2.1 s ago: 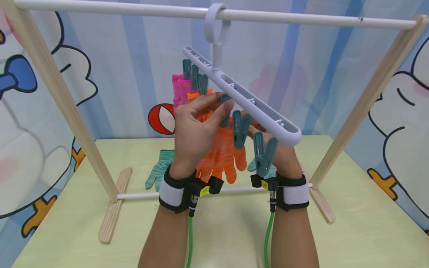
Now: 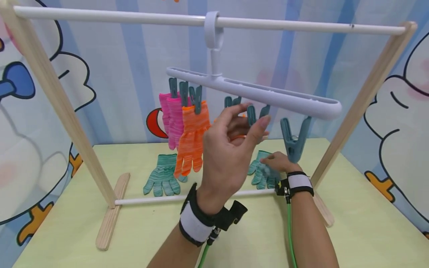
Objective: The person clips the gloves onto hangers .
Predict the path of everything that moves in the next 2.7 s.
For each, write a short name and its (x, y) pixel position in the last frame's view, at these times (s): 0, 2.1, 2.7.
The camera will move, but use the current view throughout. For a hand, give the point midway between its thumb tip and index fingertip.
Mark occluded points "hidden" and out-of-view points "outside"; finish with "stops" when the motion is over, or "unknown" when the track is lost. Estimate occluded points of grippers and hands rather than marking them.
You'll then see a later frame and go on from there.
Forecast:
left hand: (255, 116) (237, 122) (236, 123)

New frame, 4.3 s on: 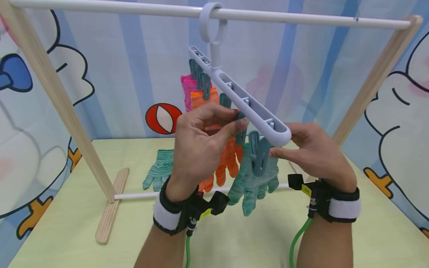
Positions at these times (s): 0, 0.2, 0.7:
green glove: (253, 179) (243, 176) (233, 170)
right hand: (260, 144) (256, 142) (248, 137)

